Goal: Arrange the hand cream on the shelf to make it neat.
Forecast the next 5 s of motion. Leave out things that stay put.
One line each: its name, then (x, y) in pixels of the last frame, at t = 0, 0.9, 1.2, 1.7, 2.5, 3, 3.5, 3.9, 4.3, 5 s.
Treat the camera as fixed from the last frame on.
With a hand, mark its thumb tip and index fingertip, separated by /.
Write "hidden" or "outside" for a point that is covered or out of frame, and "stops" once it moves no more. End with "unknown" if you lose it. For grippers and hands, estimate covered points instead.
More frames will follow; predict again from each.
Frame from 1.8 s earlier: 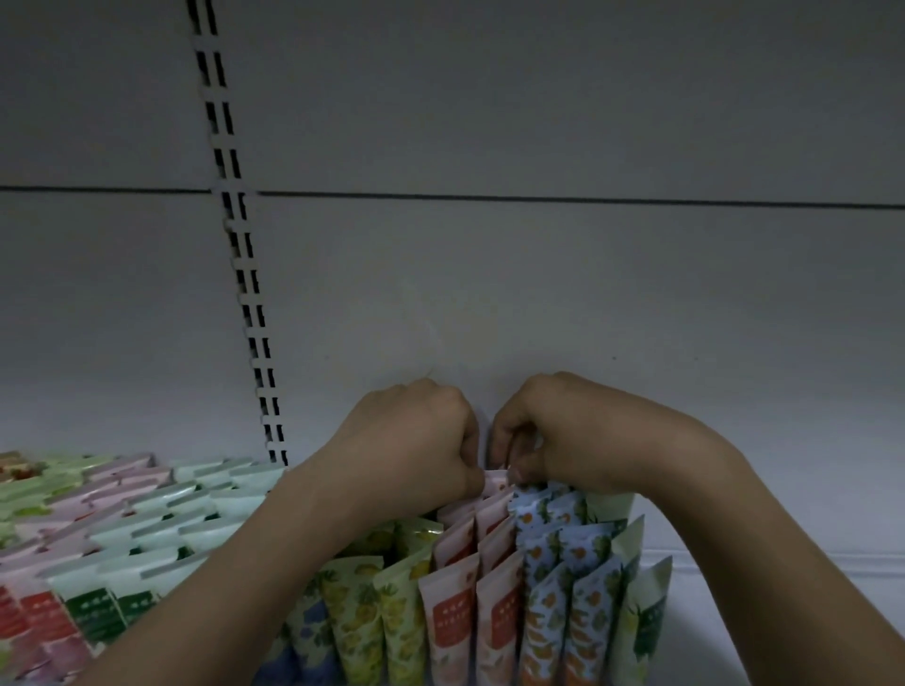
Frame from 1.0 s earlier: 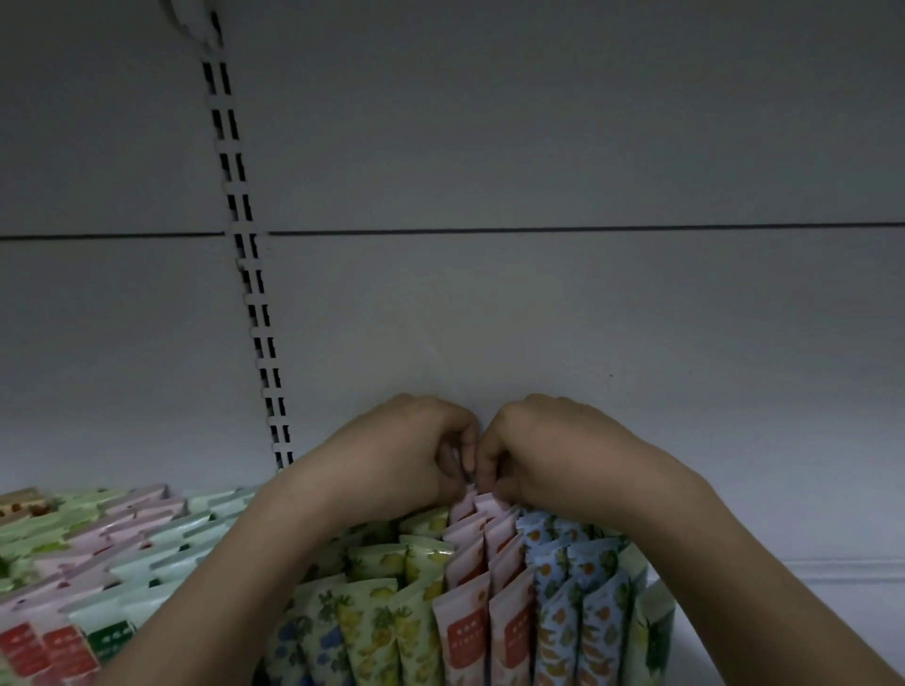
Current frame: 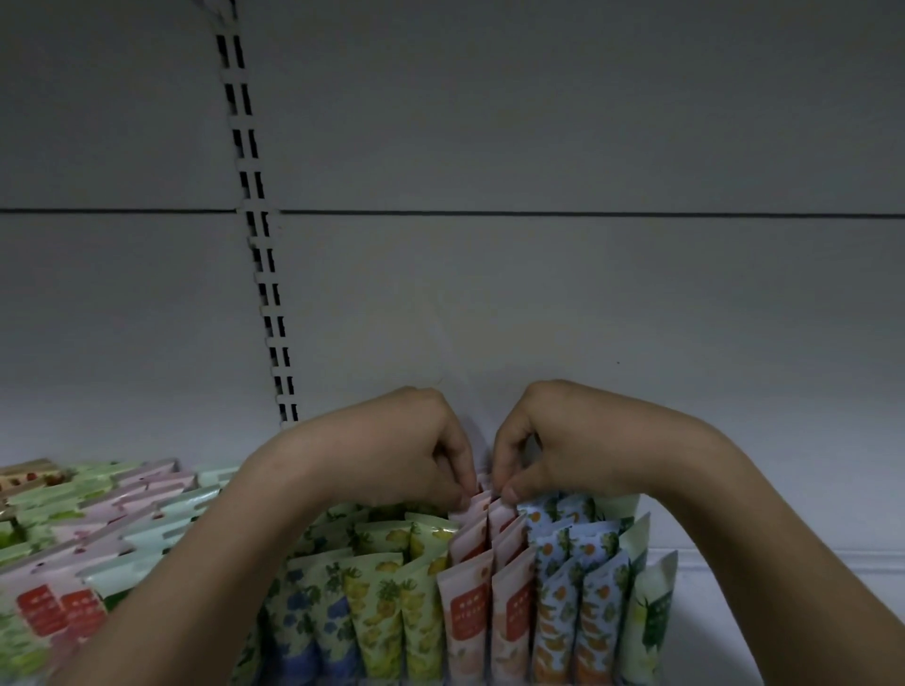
left hand: (472, 499)/(482, 496) (480, 483)/(484, 484) (495, 520)/(495, 514) (486, 509)/(503, 510) (485, 555)/(505, 551) (437, 464)/(444, 475) (362, 522)/(376, 518) (374, 553)/(382, 552) (381, 545)/(385, 542) (383, 494)/(385, 493)
right hand: (496, 497)/(487, 492) (500, 476)/(488, 480) (496, 533)/(489, 524) (495, 523)/(496, 518) (497, 558)/(490, 553) (469, 466)/(464, 475) (403, 507)/(397, 512) (396, 553)/(409, 557) (396, 536)/(403, 544) (420, 490)/(415, 501)

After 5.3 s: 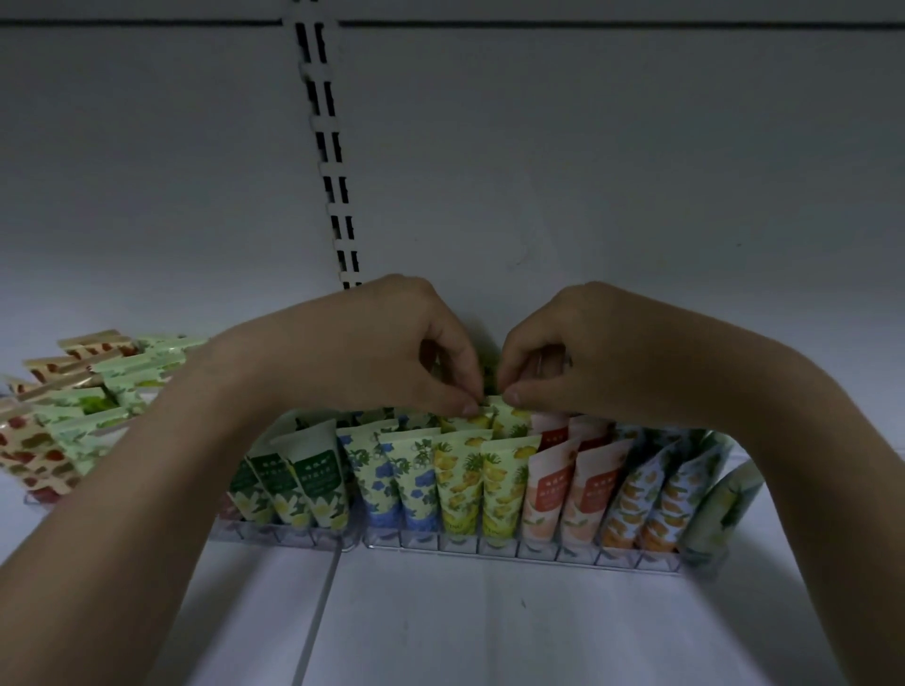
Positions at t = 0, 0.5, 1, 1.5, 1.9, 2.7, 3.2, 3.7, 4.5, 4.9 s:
left hand: (485, 409)/(492, 404) (477, 401)/(484, 401) (462, 349)/(468, 350) (468, 371)/(480, 379) (464, 369)/(484, 378) (464, 344)/(468, 325) (447, 357)/(464, 346) (447, 340)/(461, 335) (334, 595)/(361, 574) (295, 624)/(329, 592)
right hand: (496, 390)/(492, 401) (491, 406)/(486, 418) (534, 325)/(528, 338) (497, 375)/(490, 374) (499, 377)/(495, 381) (494, 341)/(480, 336) (468, 350)/(466, 354) (478, 348)/(475, 360) (346, 596)/(346, 605) (337, 515)/(325, 519)

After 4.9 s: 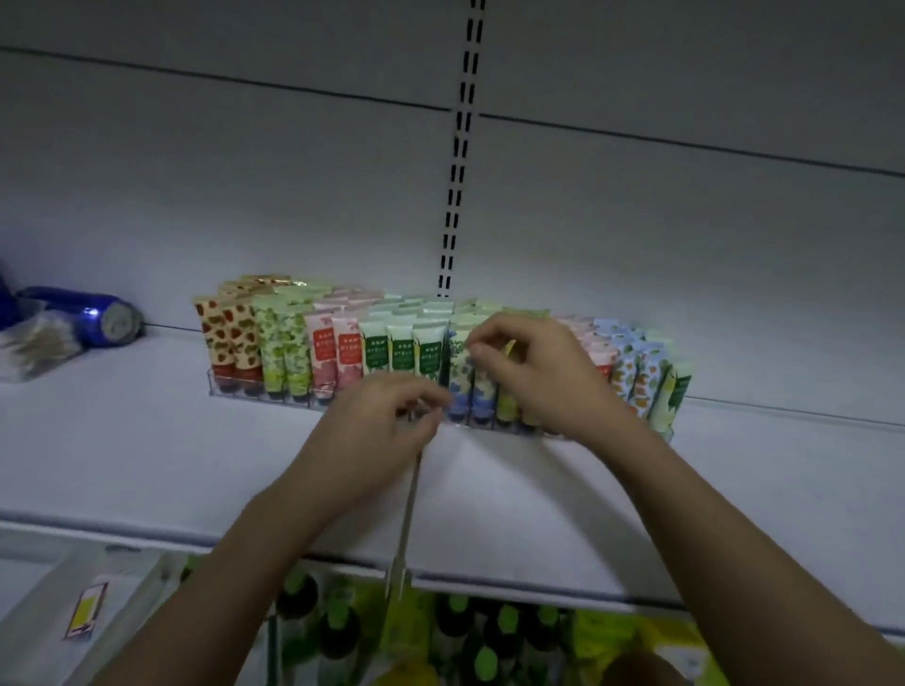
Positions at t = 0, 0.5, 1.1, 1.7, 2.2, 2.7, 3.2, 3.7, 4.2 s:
blueberry-print hand cream tube: (484, 389) (484, 389) (488, 366) (488, 374) stops
left hand: (440, 408)/(458, 395) (477, 310)/(477, 310) (479, 309)/(483, 306) (470, 312)/(476, 309) (467, 314)/(475, 313) (470, 308)/(473, 310) (470, 303)/(476, 303) (476, 301)/(476, 298) (469, 302)/(477, 299)
right hand: (473, 344)/(464, 349) (489, 305)/(486, 306) (485, 314)/(483, 309) (487, 310)/(485, 305) (483, 313)/(487, 315) (486, 307)/(481, 304) stops

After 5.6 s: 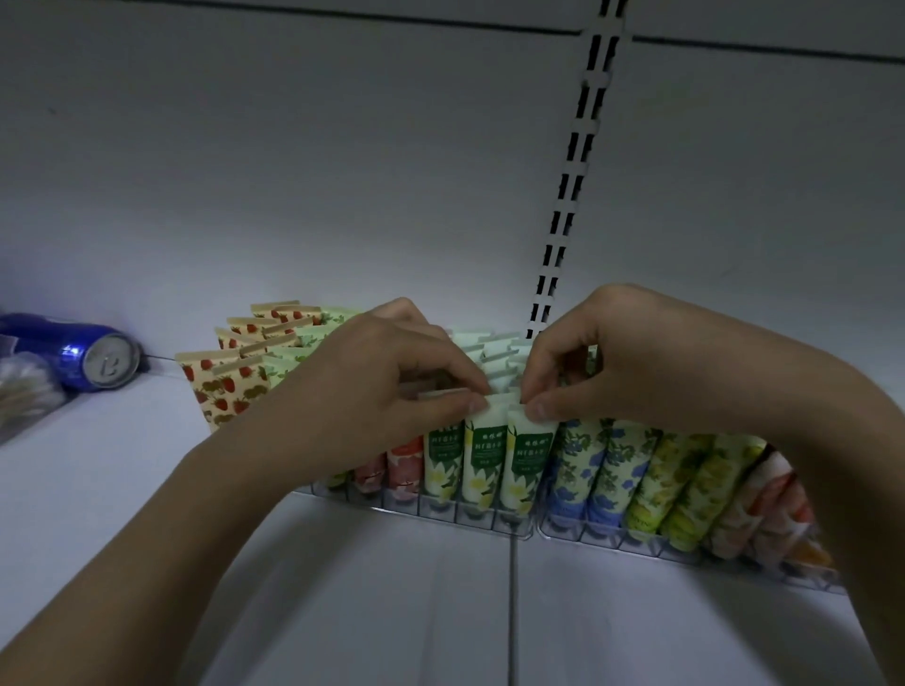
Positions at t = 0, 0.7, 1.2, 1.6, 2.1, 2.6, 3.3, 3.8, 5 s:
left hand: (491, 401)/(498, 388) (464, 402)/(486, 358) (487, 397)/(496, 370) (494, 401)/(502, 392) (512, 288)/(512, 298) (508, 369)/(513, 363) (481, 346)/(489, 344) (475, 355)/(486, 355) (476, 351)/(494, 341)
right hand: (515, 411)/(526, 414) (517, 412)/(525, 413) (512, 406)/(519, 405) (517, 408)/(518, 410) (544, 272)/(539, 287) (518, 377)/(518, 374) (528, 374)/(534, 378) (529, 361)/(533, 369) (525, 359)/(522, 360)

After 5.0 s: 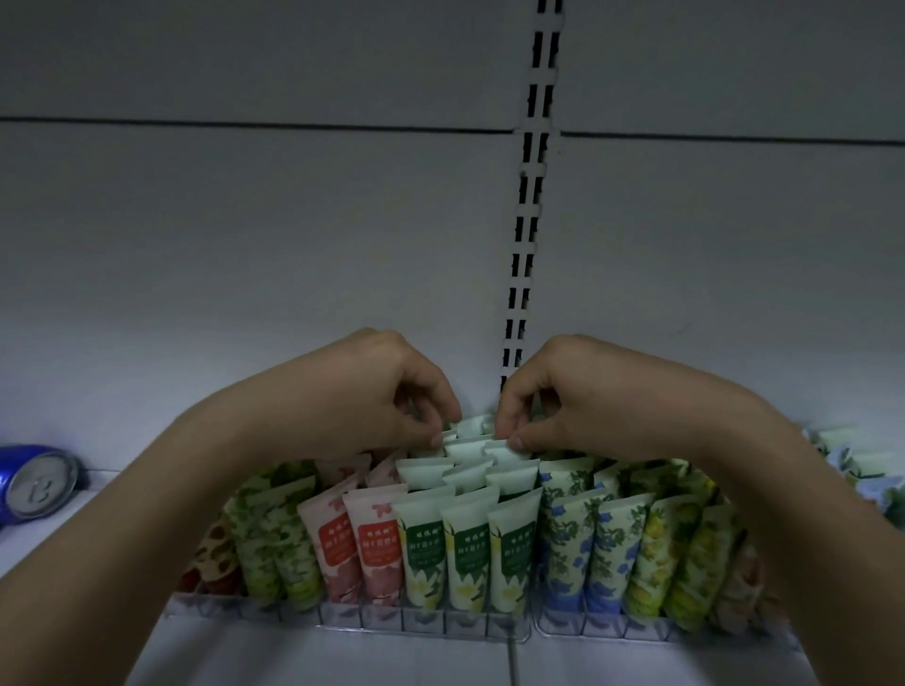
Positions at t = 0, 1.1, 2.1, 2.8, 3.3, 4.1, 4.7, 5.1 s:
left hand: (447, 438)/(465, 425) (467, 414)/(483, 409) (444, 409)/(468, 402) (323, 473)/(334, 475) (321, 500)/(339, 482) (354, 436)/(364, 436) (347, 488)/(353, 483) (346, 447)/(363, 448)
right hand: (499, 440)/(496, 444) (502, 415)/(490, 416) (504, 412)/(493, 417) (343, 415)/(346, 428) (343, 503)/(344, 508) (364, 445)/(365, 447) (353, 490)/(358, 494) (358, 443)/(359, 452)

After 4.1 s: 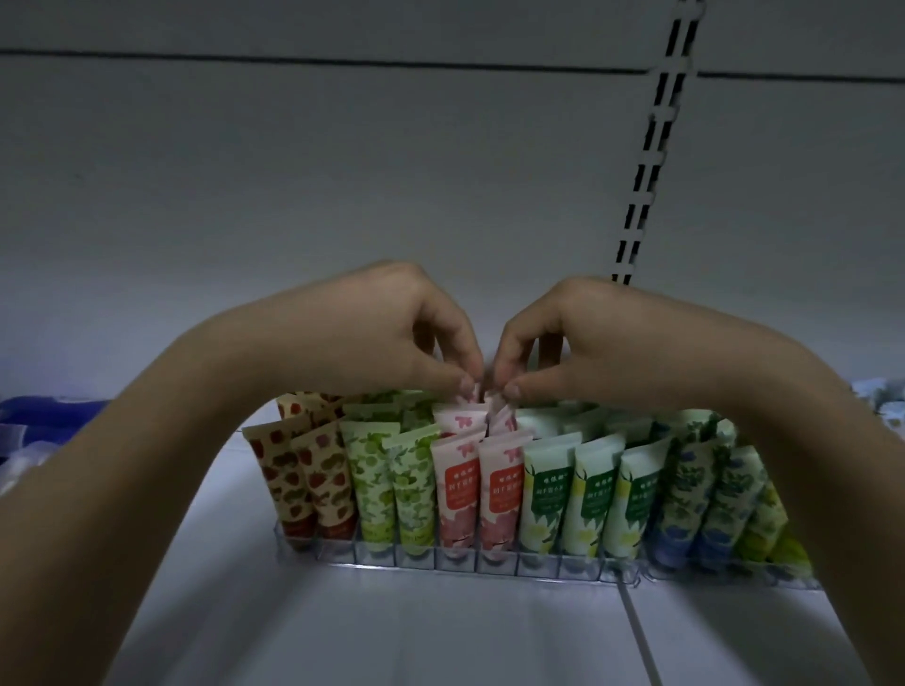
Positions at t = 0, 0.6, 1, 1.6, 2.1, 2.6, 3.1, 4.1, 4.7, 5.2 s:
left hand: (482, 382)/(490, 383) (488, 430)/(492, 426) (491, 388)/(498, 392) (469, 406)/(477, 406) (470, 403)/(477, 401) (475, 370)/(477, 362) (474, 387)/(489, 384) (474, 359)/(479, 352) (466, 361)/(484, 365) (468, 358)/(482, 354)
right hand: (490, 391)/(491, 393) (494, 432)/(498, 436) (499, 386)/(498, 395) (485, 402)/(495, 406) (485, 400)/(492, 404) (501, 339)/(506, 348) (488, 381)/(494, 384) (496, 360)/(489, 361) (486, 364)/(495, 371) (488, 344)/(492, 355)

